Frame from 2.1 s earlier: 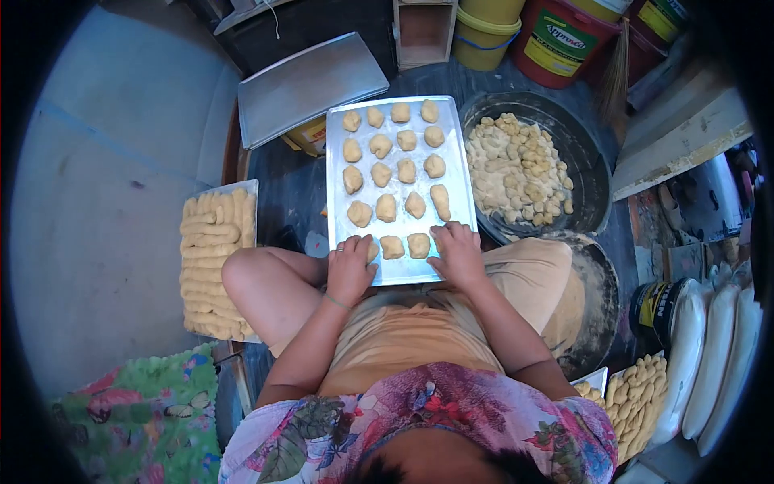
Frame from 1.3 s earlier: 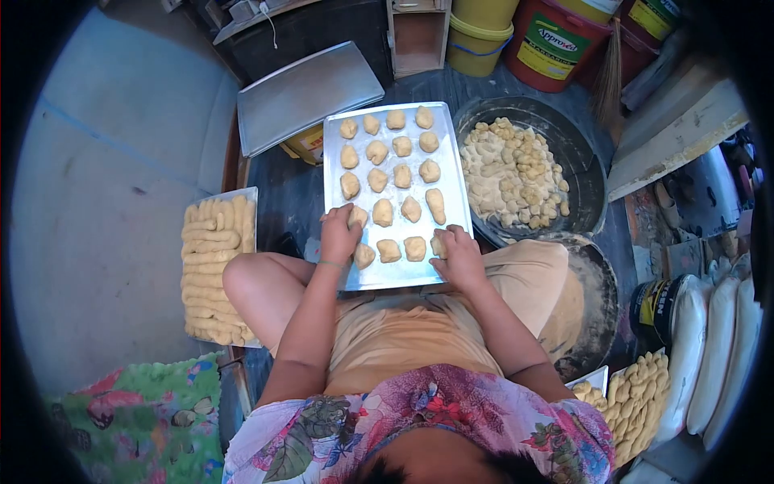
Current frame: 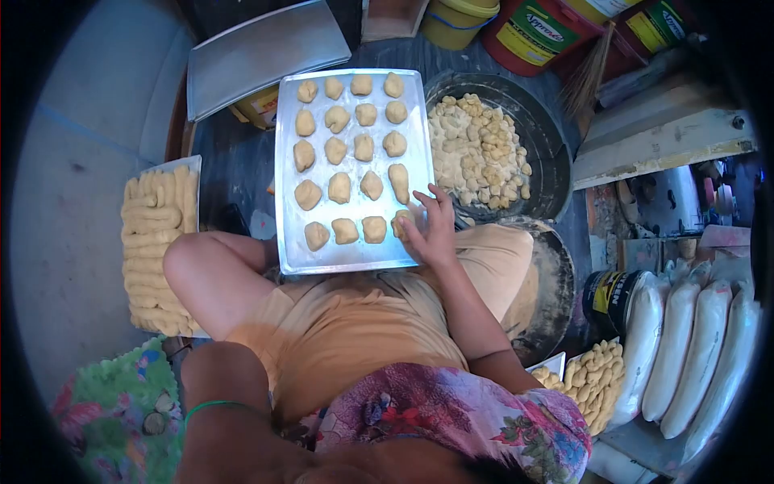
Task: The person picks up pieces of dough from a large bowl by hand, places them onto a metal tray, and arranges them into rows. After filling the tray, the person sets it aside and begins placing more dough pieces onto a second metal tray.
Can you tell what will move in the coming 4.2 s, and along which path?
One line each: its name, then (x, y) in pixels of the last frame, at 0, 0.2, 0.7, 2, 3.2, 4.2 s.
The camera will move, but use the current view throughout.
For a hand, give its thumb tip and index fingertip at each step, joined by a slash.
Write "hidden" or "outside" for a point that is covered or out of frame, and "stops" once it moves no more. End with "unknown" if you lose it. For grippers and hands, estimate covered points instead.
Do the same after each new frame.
metal baking tray: (267, 57) (267, 57) (267, 57) (267, 57) (266, 52) (211, 34)
right hand: (402, 221)/(418, 193) (403, 220)/(419, 192) (401, 219)/(416, 193) (409, 211)/(418, 189) (418, 183)/(424, 168) (414, 185)/(425, 169)

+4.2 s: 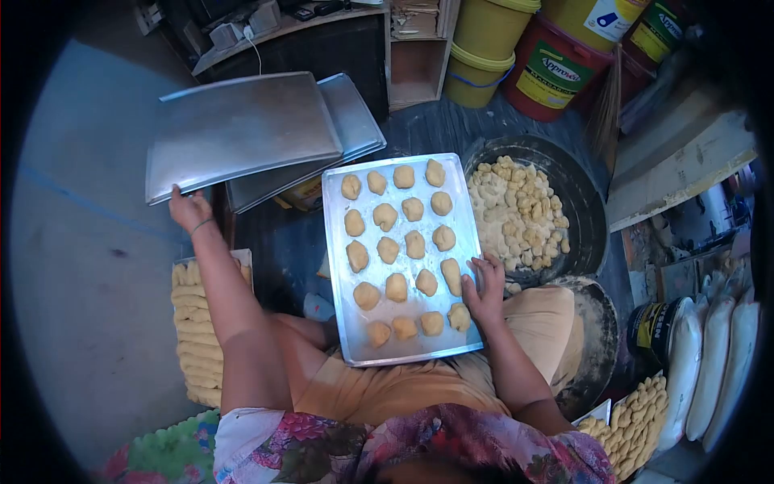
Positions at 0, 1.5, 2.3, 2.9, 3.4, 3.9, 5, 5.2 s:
metal baking tray: (242, 129) (408, 256) (402, 255) (393, 252) stops
left hand: (173, 187)/(177, 183) (333, 238)/(334, 229) (334, 241)/(332, 227) (483, 182)/(475, 160) (500, 181)/(494, 170) stops
right hand: (466, 278)/(475, 261) (481, 266)/(483, 254) (396, 264)/(419, 219) (511, 205)/(529, 195) (505, 224)/(524, 225) (522, 236)/(538, 229) (536, 212)/(534, 215) (534, 228)/(542, 236)

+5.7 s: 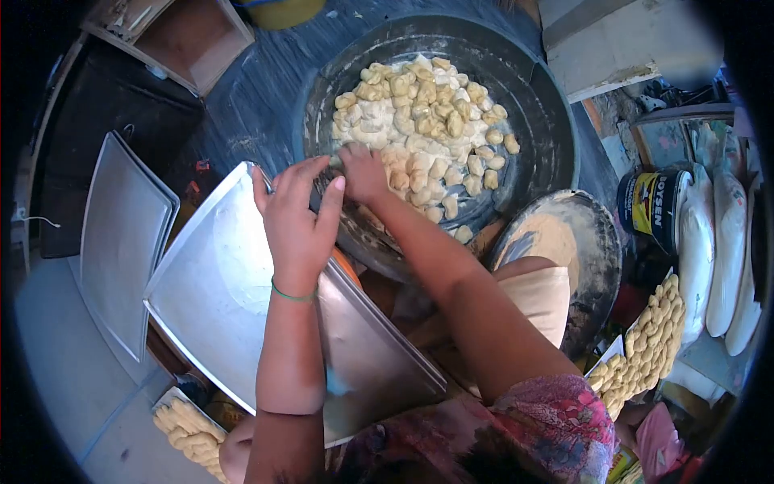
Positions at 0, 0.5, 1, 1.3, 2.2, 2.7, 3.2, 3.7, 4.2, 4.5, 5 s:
first handful of dough pieces: hidden hidden hidden hidden hidden hidden hidden (409, 206) (401, 159) (386, 174) (283, 346)
right hand: (337, 184)/(338, 159) (471, 165)/(497, 161) (409, 182)/(419, 161) (433, 173)/(461, 167) (410, 189)/(430, 162) (383, 211)/(394, 175) (398, 224)/(417, 186) (401, 226)/(404, 196) (385, 174)/(392, 153) (377, 182)/(381, 156) (308, 361)/(270, 335)

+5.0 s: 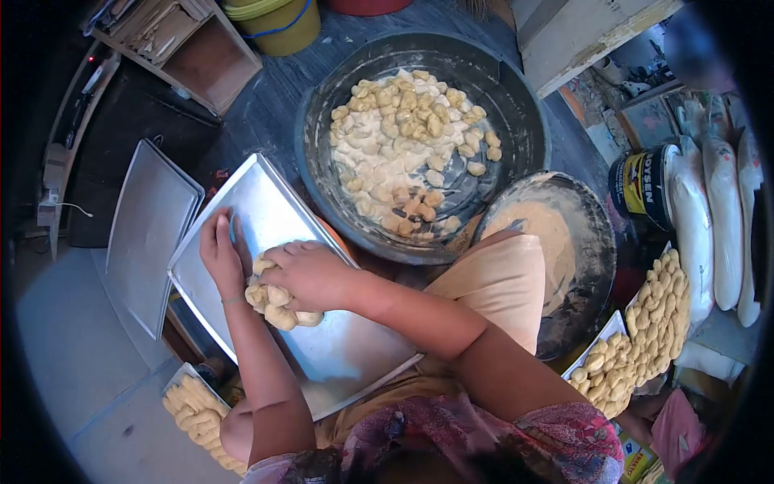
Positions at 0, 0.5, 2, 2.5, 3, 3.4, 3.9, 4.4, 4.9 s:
second handful of dough pieces: hidden hidden hidden hidden (411, 192) (380, 186) (360, 201) (398, 178) (331, 234)
left hand: (219, 218)/(225, 209) (236, 225)/(235, 218) (235, 223)/(235, 219) (234, 223)/(234, 218) (235, 222)/(236, 218) (235, 222)/(236, 218) (235, 224)/(235, 221) (237, 224)/(236, 221) (215, 258)/(227, 245)
right hand: (297, 305)/(268, 279) (424, 187)/(455, 184) (406, 208)/(411, 189) (416, 198)/(433, 169) (411, 193)/(420, 172) (373, 198)/(386, 175) (363, 210)/(369, 186) (380, 198)/(397, 177) (334, 253)/(330, 220)

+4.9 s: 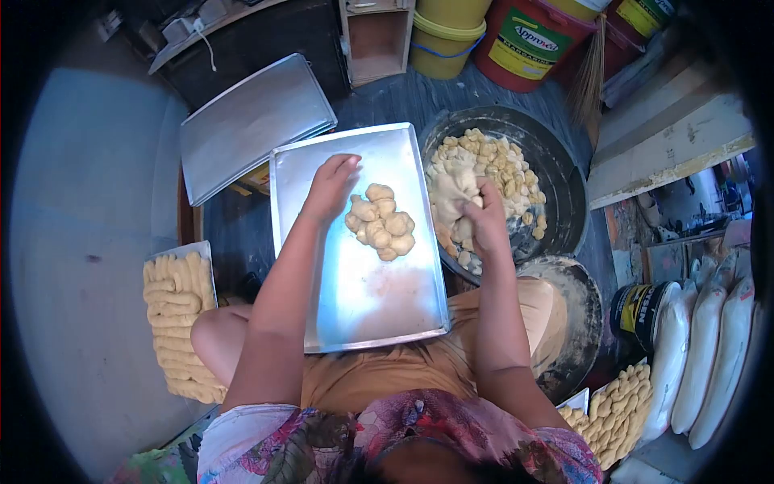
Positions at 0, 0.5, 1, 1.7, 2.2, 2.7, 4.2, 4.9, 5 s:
second handful of dough pieces: (458, 191) (374, 223) (378, 230) (378, 230) (378, 230) (378, 230) hidden hidden hidden
dough piece: hidden (322, 257) (300, 226) (291, 167) stops
dough piece: hidden hidden (350, 154) (319, 166) (324, 158) hidden (320, 157) stops
dough piece: hidden hidden hidden (376, 184) (348, 150) stops
dough piece: hidden hidden hidden hidden (376, 160) (381, 153) (384, 145) stops
dough piece: hidden hidden hidden hidden hidden hidden (352, 219) (327, 198) (324, 197)
left hand: (351, 161)/(359, 162) (323, 266)/(320, 247) (302, 227)/(294, 224) (294, 176)/(296, 161) (321, 165)/(323, 151) (351, 159)/(359, 148) (290, 184)/(283, 178) (294, 204)/(288, 194) (296, 205)/(293, 194)
right hand: (454, 203)/(458, 185) (348, 246)/(349, 230) (344, 160)/(348, 137) (366, 178)/(368, 169) (367, 175)/(371, 161) (381, 154)/(381, 140) (351, 223)/(347, 208) (324, 206)/(330, 191) (320, 198)/(328, 186)

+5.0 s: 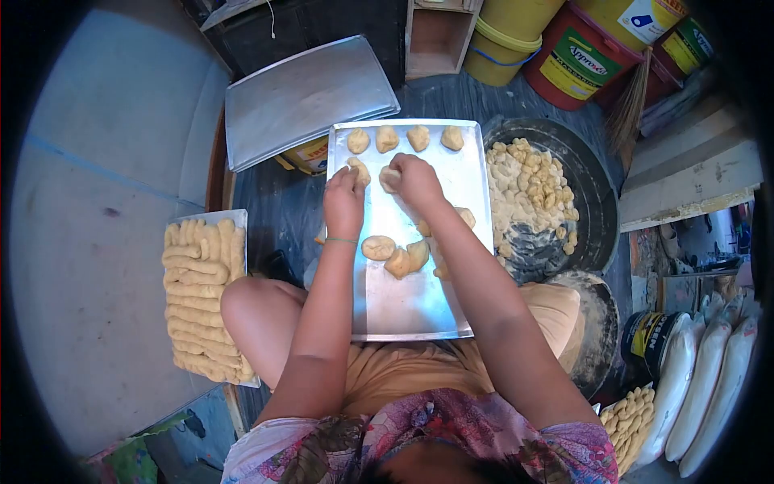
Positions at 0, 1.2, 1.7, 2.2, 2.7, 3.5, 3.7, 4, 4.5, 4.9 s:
dough piece: hidden (415, 221) (439, 191) (457, 173) stops
dough piece: (377, 248) (377, 248) (377, 248) (375, 253) (373, 257) (352, 209) stops
dough piece: hidden hidden hidden (463, 241) (471, 236) (387, 211) (389, 212) (389, 215) hidden hidden
dough piece: (416, 254) (416, 254) (416, 254) (416, 254) (416, 254) (413, 252) (418, 249) (417, 209) (419, 210) (424, 209)
left hand: (358, 183)/(355, 171) (396, 184)/(398, 174) (407, 182)/(409, 169) (425, 182)/(427, 171) (374, 267)/(374, 252) (370, 220)/(371, 199) (392, 224)/(394, 205) (389, 221)/(391, 207) (408, 233)/(412, 210) (424, 217)/(426, 202)
right hand: (386, 179)/(394, 169) (419, 175)/(423, 163) (437, 193)/(441, 172) (455, 177)/(463, 159) (466, 242)/(467, 220) (418, 263)/(407, 234) (419, 256)/(415, 235) (414, 214)/(428, 206) (460, 223)/(467, 206) (450, 215)/(465, 202)

